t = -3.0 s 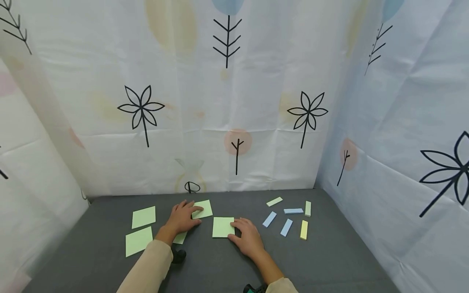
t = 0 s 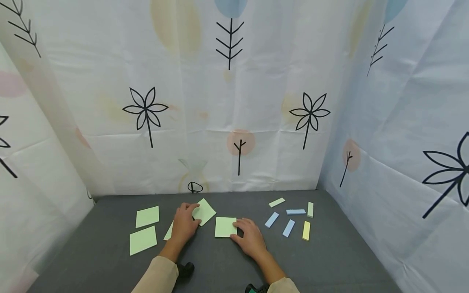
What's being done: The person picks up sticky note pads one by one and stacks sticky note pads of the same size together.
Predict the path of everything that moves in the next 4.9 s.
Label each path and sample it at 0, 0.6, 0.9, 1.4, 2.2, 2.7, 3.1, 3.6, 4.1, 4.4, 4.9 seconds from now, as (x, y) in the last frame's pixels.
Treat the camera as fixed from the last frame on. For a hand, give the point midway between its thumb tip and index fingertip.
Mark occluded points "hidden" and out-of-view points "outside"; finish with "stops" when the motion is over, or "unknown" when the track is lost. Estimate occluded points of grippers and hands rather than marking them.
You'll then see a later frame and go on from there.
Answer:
large green square sticky note pad: (203, 212) (201, 212) (205, 217) (213, 226) (220, 226) (224, 226) stops
left hand: (198, 214) (192, 209) (192, 213) (202, 220) (210, 219) (214, 219) (216, 220) (217, 220) (215, 220) (210, 219) (198, 228)

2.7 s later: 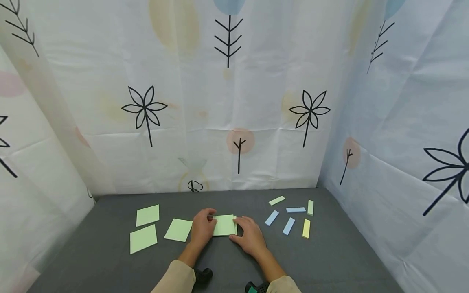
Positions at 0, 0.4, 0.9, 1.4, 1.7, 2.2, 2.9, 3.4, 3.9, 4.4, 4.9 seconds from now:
large green square sticky note pad: (178, 230) (178, 230) (178, 230) (178, 230) (178, 230) (178, 230) (180, 230) (180, 229) (191, 223) (195, 221) (195, 221)
left hand: (214, 218) (216, 218) (217, 219) (215, 219) (210, 218) (198, 227) (183, 234) (181, 234) (190, 228) (198, 226) (197, 229)

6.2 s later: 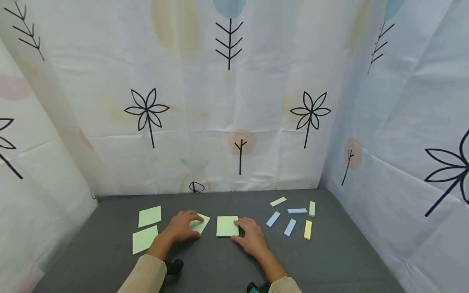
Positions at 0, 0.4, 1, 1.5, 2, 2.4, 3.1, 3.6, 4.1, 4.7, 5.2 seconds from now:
left hand: (199, 230) (200, 230) (198, 230) (191, 223) (189, 222) (187, 222) (187, 229) (190, 234) (191, 234) (193, 232) (193, 231)

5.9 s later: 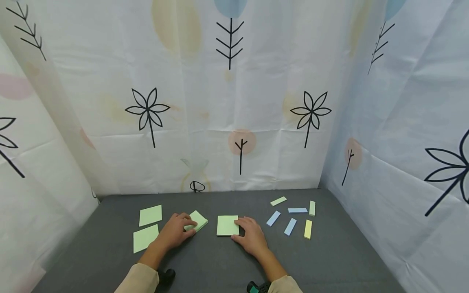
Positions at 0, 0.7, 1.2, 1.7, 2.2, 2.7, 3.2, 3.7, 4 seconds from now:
large green square sticky note pad: (195, 222) (195, 222) (195, 223) (195, 222) (195, 223) (197, 224) (209, 223) (218, 224) (220, 223)
left hand: (194, 231) (194, 230) (195, 231) (190, 227) (189, 225) (185, 220) (197, 217) (208, 216) (211, 216)

